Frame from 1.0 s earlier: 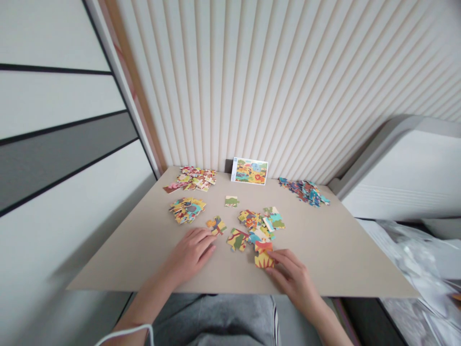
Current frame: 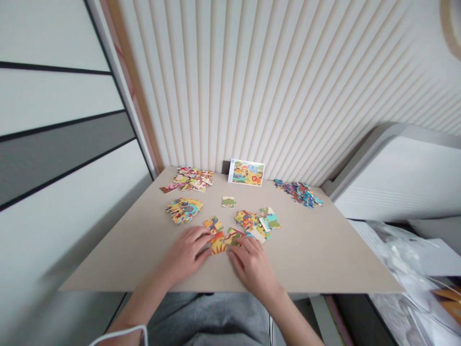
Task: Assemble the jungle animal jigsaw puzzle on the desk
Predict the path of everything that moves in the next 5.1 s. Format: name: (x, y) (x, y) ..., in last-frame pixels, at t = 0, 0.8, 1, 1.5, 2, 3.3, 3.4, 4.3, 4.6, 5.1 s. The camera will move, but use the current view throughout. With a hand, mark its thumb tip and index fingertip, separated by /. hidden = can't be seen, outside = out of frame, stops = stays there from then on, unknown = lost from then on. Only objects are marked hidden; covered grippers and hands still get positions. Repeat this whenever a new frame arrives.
orange and yellow lion corner piece: hidden hidden hidden hidden hidden hidden hidden (258, 257) (260, 267) (275, 264)
yellow puzzle piece with red leaves: (220, 243) (218, 248) (218, 249) (216, 253) stops
gray, blue and yellow puzzle piece: hidden hidden hidden (245, 219) (245, 219) (243, 220) (229, 234) (225, 238) stops
left hand: (210, 249)/(217, 237) (209, 252)/(220, 242) (209, 253)/(221, 243) (210, 253)/(218, 247) (208, 250)/(219, 238) (208, 249)/(219, 228) (208, 249)/(218, 228) (208, 249)/(219, 231) stops
right hand: (234, 254)/(228, 248) (256, 236)/(251, 227) (245, 230)/(243, 219) (266, 222)/(266, 214) (260, 222)/(260, 213) (247, 232)/(244, 227) (241, 239)/(237, 229) (267, 264)/(260, 241) (272, 276)/(264, 261) (288, 277)/(275, 266)

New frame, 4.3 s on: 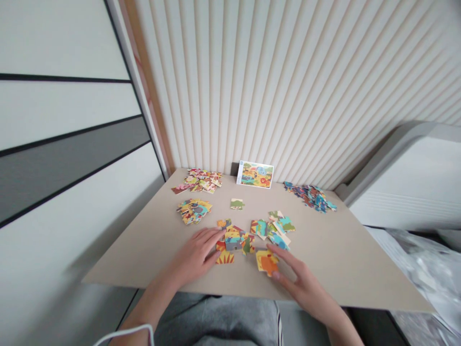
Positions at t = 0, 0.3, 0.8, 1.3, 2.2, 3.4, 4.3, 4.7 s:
orange and yellow lion corner piece: (267, 261) (269, 272) (284, 270) (280, 269) (289, 271) stops
teal crocodile corner piece: (259, 229) (259, 229) (259, 229) (259, 229) (259, 229) (259, 230) (237, 250) (227, 260)
yellow puzzle piece with red leaves: (225, 255) (225, 255) (225, 255) (225, 255) (225, 255) (224, 244) hidden hidden
gray, blue and yellow puzzle piece: (234, 240) (234, 240) (234, 240) (234, 240) (234, 238) (230, 230) stops
left hand: (216, 251)/(227, 233) (216, 250)/(227, 234) (217, 250)/(227, 233) (217, 251)/(226, 234) (218, 259)/(230, 243) (217, 248)/(225, 233) (214, 245)/(224, 232) (220, 269)/(232, 264)
right hand: (276, 269)/(269, 245) (281, 282)/(273, 266) (298, 285)/(284, 272) (292, 286)/(279, 274) (292, 286)/(294, 271) (265, 237)/(263, 223) (246, 256)/(238, 239) (253, 245)/(248, 233)

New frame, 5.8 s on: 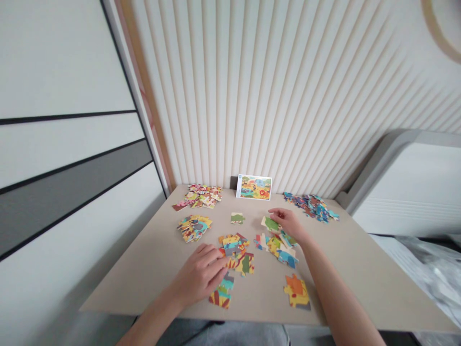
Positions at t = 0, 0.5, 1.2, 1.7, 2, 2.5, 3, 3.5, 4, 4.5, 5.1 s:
teal crocodile corner piece: (222, 291) (222, 291) (222, 291) (222, 291) (246, 274) (233, 287) (224, 282) stops
green treetop corner piece: (272, 224) (263, 215) (266, 219) (266, 219) (266, 219) (266, 219) (266, 219) (266, 219) (266, 219) (266, 216) (269, 215)
yellow puzzle piece with green bush: (246, 263) (246, 263) (246, 263) (255, 256) (264, 252) (264, 255) hidden hidden hidden hidden hidden
teal and green puzzle piece: (289, 238) (289, 238) (289, 238) (289, 238) (289, 238) (289, 238) (289, 238) (341, 256) (364, 266) stops
blue puzzle piece: (287, 259) (287, 259) (288, 260) hidden hidden hidden (353, 283) stops
left hand: (225, 267)/(232, 263) (240, 225)/(244, 221) (234, 262)/(240, 236) (245, 260)/(254, 239) (261, 262)/(268, 239) (245, 267)/(257, 249) (239, 231)/(243, 218) (238, 235)/(241, 223) (238, 235)/(241, 221) stops
right hand: (271, 215)/(269, 213) (267, 218)/(264, 214) (274, 242)/(274, 224) (279, 250)/(274, 232) (273, 262)/(265, 237) (294, 259)/(283, 242) (251, 262)/(241, 242) (291, 259)/(277, 245) (306, 259)/(294, 244) (266, 227)/(264, 219) (270, 227)/(267, 220)

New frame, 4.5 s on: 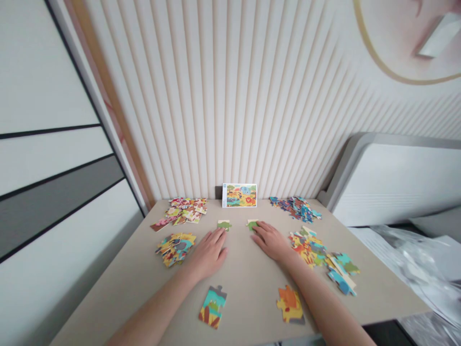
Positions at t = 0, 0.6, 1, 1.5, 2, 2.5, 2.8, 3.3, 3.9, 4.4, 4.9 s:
orange and yellow lion corner piece: (290, 305) (290, 305) (290, 305) (283, 297) (278, 285) stops
teal crocodile corner piece: (213, 307) (213, 307) (213, 307) (216, 301) (218, 292) stops
left hand: (225, 249)/(228, 232) (225, 249)/(227, 232) (226, 257)/(231, 241) (211, 327)/(229, 306) (212, 311)/(221, 292) (211, 310)/(221, 287) (211, 311)/(221, 292) (209, 312)/(222, 295) (210, 283)/(220, 269) (222, 237)/(228, 230) (222, 236)/(225, 230)
right hand: (254, 236)/(251, 227) (258, 236)/(254, 228) (271, 232)/(267, 226) (290, 313)/(286, 295) (285, 298)/(282, 276) (286, 298)/(282, 283) (286, 298)/(282, 283) (286, 299)/(282, 285) (284, 273)/(278, 261) (259, 229)/(255, 226) (260, 229)/(257, 226)

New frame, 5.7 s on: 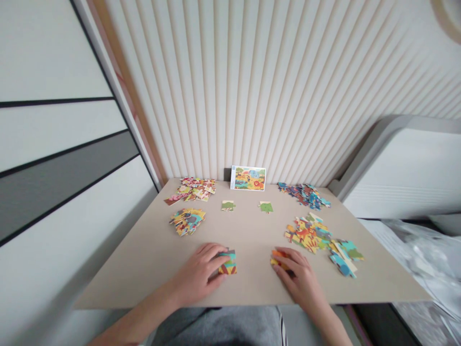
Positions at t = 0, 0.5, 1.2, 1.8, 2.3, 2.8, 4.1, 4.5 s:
tree trunk puzzle piece: hidden hidden hidden hidden hidden (283, 234) (266, 217) (236, 210)
left hand: (224, 275)/(234, 261) (222, 272)/(234, 256) (222, 274)/(233, 254) (221, 269)/(228, 248) (222, 271)/(229, 251) (223, 272)/(229, 252) (234, 245)/(240, 234) (234, 213)/(236, 209)
right hand: (277, 266)/(272, 259) (278, 266)/(272, 259) (285, 263)/(277, 260) (285, 261)/(278, 260) (283, 257)/(285, 242) (286, 256)/(282, 244) (268, 216)/(267, 222) (242, 211)/(240, 204)

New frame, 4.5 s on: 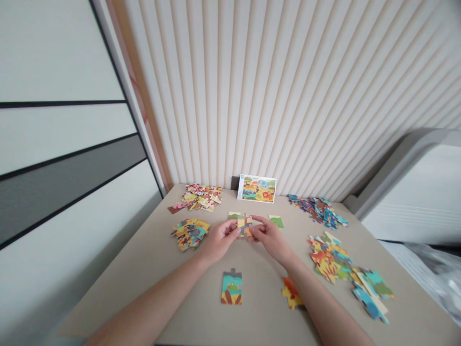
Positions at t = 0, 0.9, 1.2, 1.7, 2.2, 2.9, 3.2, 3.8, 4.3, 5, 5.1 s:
tree trunk puzzle piece: (244, 226) (246, 229) (245, 230) (237, 232) (234, 230) stops
left hand: (241, 230)/(244, 223) (243, 242)/(242, 217) (239, 241)/(240, 219) (233, 241)/(234, 224) (230, 240)/(229, 227) (230, 240)/(229, 227) (230, 240)/(230, 228) (230, 240)/(229, 227) (230, 240)/(230, 227) (229, 236)/(229, 228) (228, 235)/(229, 227)
right hand: (251, 228)/(248, 218) (252, 232)/(251, 220) (248, 240)/(249, 220) (241, 241)/(239, 226) stops

